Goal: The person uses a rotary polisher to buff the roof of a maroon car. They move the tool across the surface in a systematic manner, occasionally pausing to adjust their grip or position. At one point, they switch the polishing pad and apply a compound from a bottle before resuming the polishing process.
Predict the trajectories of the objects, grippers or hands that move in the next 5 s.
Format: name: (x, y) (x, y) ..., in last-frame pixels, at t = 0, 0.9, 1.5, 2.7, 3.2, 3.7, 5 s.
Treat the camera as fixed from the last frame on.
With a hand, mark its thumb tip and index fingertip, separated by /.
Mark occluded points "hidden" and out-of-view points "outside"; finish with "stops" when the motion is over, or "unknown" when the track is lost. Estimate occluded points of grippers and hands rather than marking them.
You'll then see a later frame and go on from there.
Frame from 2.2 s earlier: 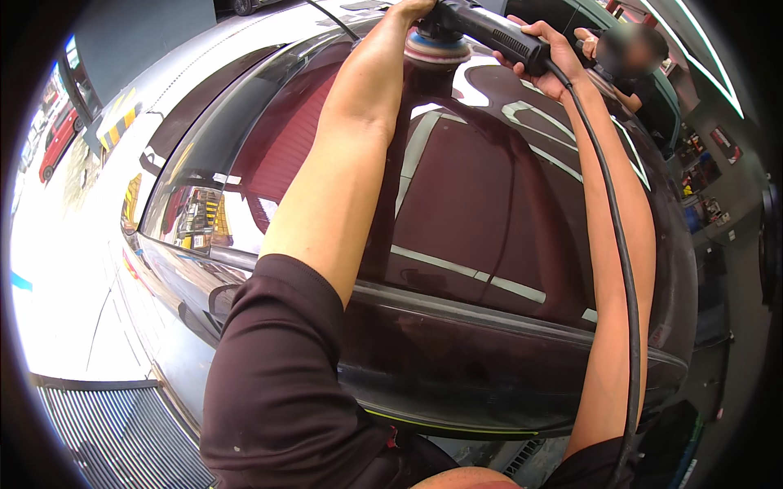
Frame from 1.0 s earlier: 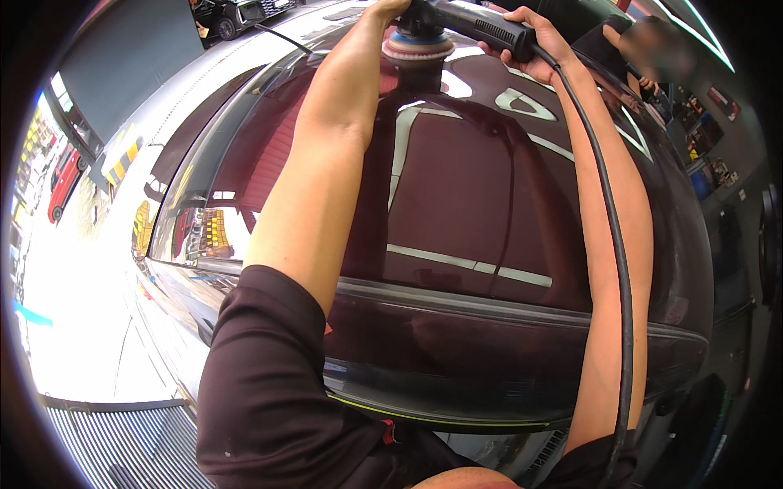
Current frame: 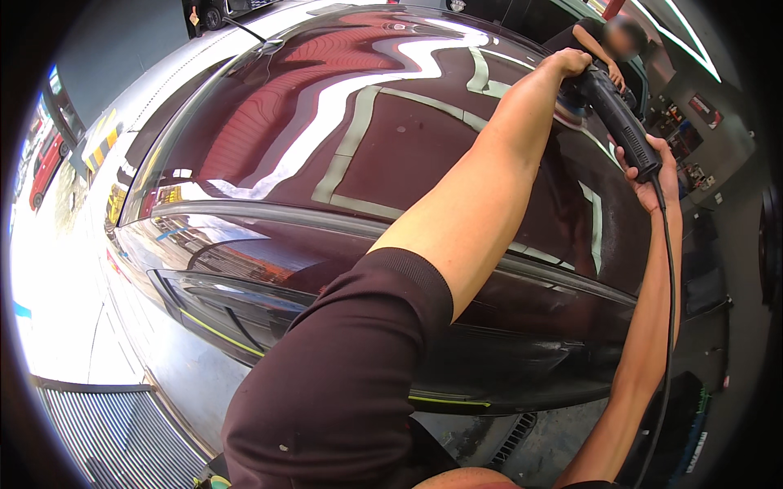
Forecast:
black rotary polisher: (608, 108) (353, 28) (354, 37) (593, 156) (348, 92) (201, 157) (637, 279)
white wool polishing pad: (565, 119) (318, 60) (306, 76) (524, 154) (295, 120) (180, 180) (586, 256)
left hand: (585, 60)/(588, 63) outside/(345, 9) (310, 4)/(325, 11) (562, 64)/(559, 73) (316, 16)/(340, 18) (196, 72)/(225, 70) (642, 163)/(642, 164)
right hand: (645, 132)/(624, 119) (347, 13)/(350, 15) (375, 19)/(367, 23) (657, 226)/(635, 179) (340, 121)/(366, 75) (163, 225)/(193, 150) (666, 374)/(670, 305)

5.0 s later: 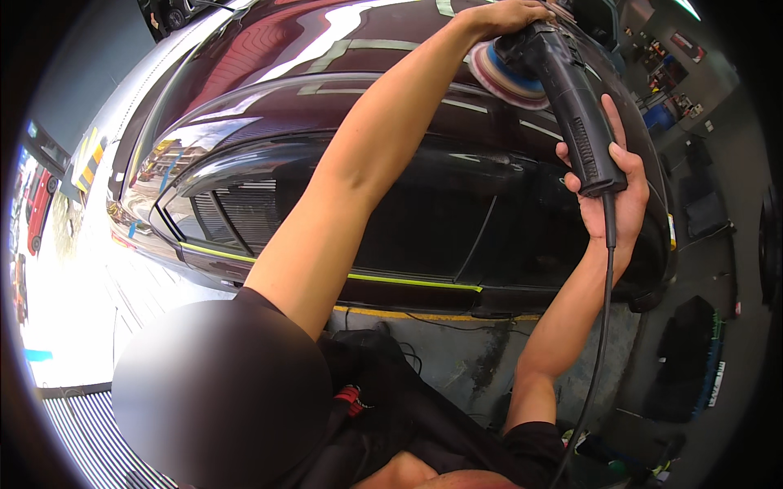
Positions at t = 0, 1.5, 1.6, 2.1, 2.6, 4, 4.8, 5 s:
black rotary polisher: (568, 98) (250, 181) (290, 181) (523, 232) (366, 192) (142, 230) (132, 201) (140, 191)
white wool polishing pad: (505, 84) (281, 105) (328, 102) (470, 121) (290, 118) (134, 204) (133, 163) (142, 143)
left hand: (545, 14)/(555, 21) (224, 79)/(254, 76) (271, 68)/(304, 70) (575, 192)/(571, 140) (380, 136)/(360, 88) (127, 225)/(125, 219) (118, 172)/(120, 158) (129, 148)/(131, 130)
right hand: (620, 149)/(599, 97) (260, 270)/(289, 179) (303, 275)/(336, 186) (500, 295)/(531, 231) (370, 275)/(409, 189) (147, 248)/(150, 218) (127, 234)/(145, 195) (136, 229)/(155, 183)

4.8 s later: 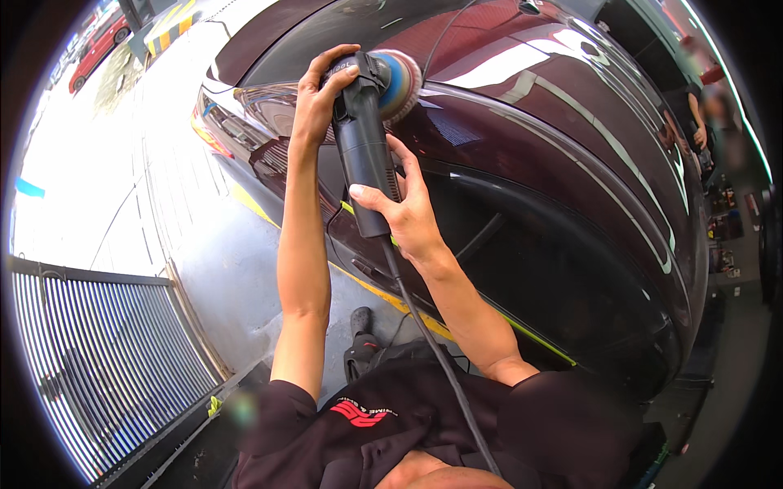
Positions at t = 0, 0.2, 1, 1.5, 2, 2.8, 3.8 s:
black rotary polisher: (363, 134) (444, 157) (667, 319) (698, 270) (669, 185) (550, 56) (526, 2)
white wool polishing pad: (406, 88) (497, 105) (667, 250) (672, 243) (622, 166) (492, 78) (489, 22)
left hand: (354, 72)/(357, 53) (457, 81)/(458, 55) (703, 294)/(708, 267) (718, 237)/(709, 211) (680, 133)/(657, 103) outside/(483, 0) (491, 65)/(477, 61)
right hand: (354, 190)/(385, 140) (433, 220)/(460, 160) (666, 356)/(663, 318) (712, 306)/(696, 280) (701, 218)/(669, 197) (576, 62)/(568, 69) (530, 9)/outside

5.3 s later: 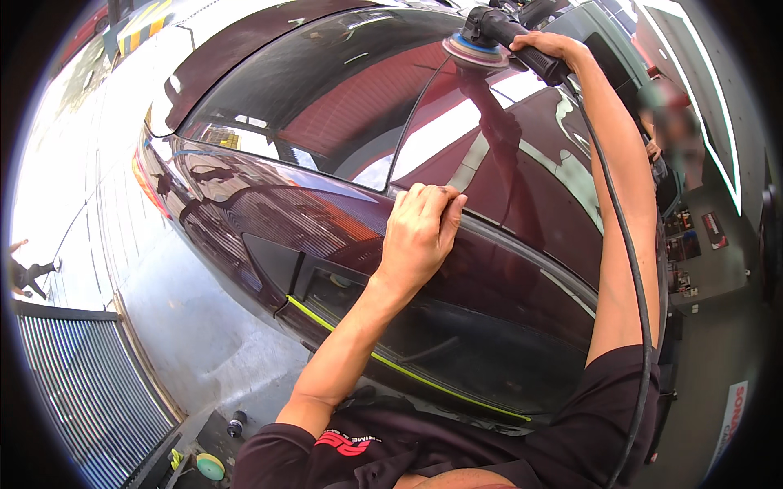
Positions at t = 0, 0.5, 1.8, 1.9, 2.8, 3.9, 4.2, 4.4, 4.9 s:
black rotary polisher: (511, 39) (536, 58) (651, 198) (659, 220) (648, 252) (303, 401) (280, 451) (282, 486) outside
white wool polishing pad: (473, 57) (497, 76) (621, 193) (632, 218) (620, 211) (321, 329) (250, 415) (234, 478) outside
left hand: (460, 201)/(455, 197) (455, 197)/(446, 193) (607, 218)/(619, 190) (645, 228)/(659, 204) (650, 223)/(625, 217) (244, 411)/(285, 346) (255, 474)/(254, 423) outside/(241, 477) outside
right hand: (509, 40)/(518, 51) (540, 68)/(545, 75) (648, 207)/(644, 209) (654, 227)/(646, 227) (643, 258)/(636, 251) (331, 426)/(378, 357) (421, 486)/(399, 454) outside (559, 462)/(557, 458)

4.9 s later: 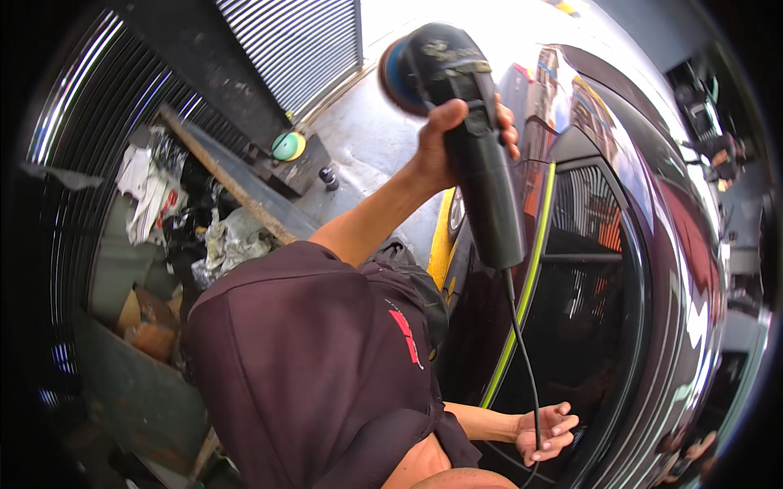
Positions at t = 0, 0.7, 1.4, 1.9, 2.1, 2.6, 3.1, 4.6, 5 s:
black rotary polisher: (471, 141) (387, 136) (416, 184) (402, 168) (394, 158) (378, 144) (351, 178) (348, 205) (348, 198)
white wool polishing pad: (389, 78) (374, 88) (443, 139) (418, 120) (399, 107) (359, 115) (325, 161) (287, 145) (287, 145)
green foam polishing pad: (286, 147) (286, 147) (286, 147) (286, 147) (286, 147) (286, 147) (286, 147) (304, 156) (327, 161)
left hand: (445, 99)/(496, 101) (409, 129)/(406, 132) (426, 198)/(428, 192) (404, 181)/(409, 178) (394, 174)/(400, 169) (379, 158)/(379, 156) (369, 178)/(356, 175) (363, 199)/(359, 202) (363, 196)/(346, 203)
right hand: (521, 468)/(529, 460) (446, 187)/(450, 180) (436, 117)/(440, 127) (426, 104)/(434, 132) (413, 91)/(419, 121) (369, 90)/(372, 108) (330, 144)/(330, 154) (307, 146)/(303, 148) (334, 155)/(338, 153)

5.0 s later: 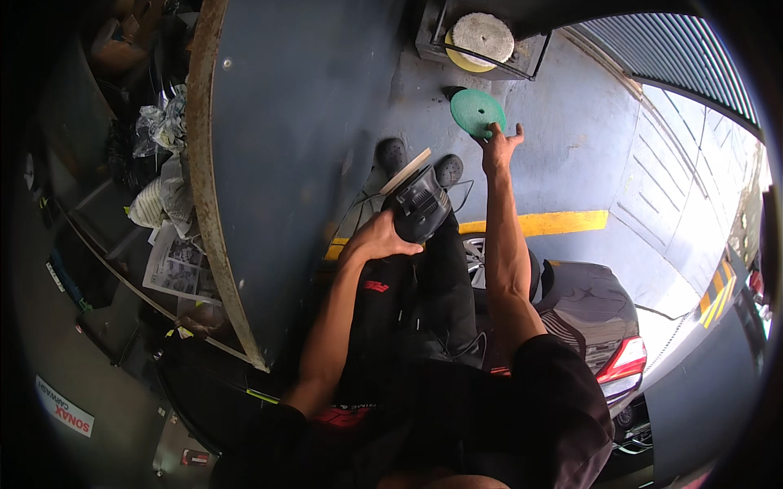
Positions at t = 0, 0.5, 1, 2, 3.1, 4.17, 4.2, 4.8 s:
black rotary polisher: (414, 214) (458, 263) (471, 246) (473, 245) (412, 214) (326, 392) (315, 394) (219, 422)
green foam polishing pad: (477, 112) (512, 159) (514, 163) (510, 160) (387, 160) (249, 377) (239, 379) (215, 430)
dark compound bottle: (451, 93) (451, 93) (451, 93) (451, 93) (451, 93) (469, 202) (464, 208) hidden
left hand: (417, 251)/(407, 206) (438, 295)/(457, 285) (449, 271)/(480, 265) (450, 267)/(473, 270) (420, 266)/(414, 221) (355, 420)/(329, 385) (346, 422)/(322, 387) (240, 430)/(221, 414)
right hand: (491, 123)/(498, 120) (527, 169)/(520, 171) (532, 204)/(515, 195) (537, 199)/(513, 186) (477, 120)/(461, 133) (504, 195)/(464, 158) (504, 203)/(457, 154) unknown

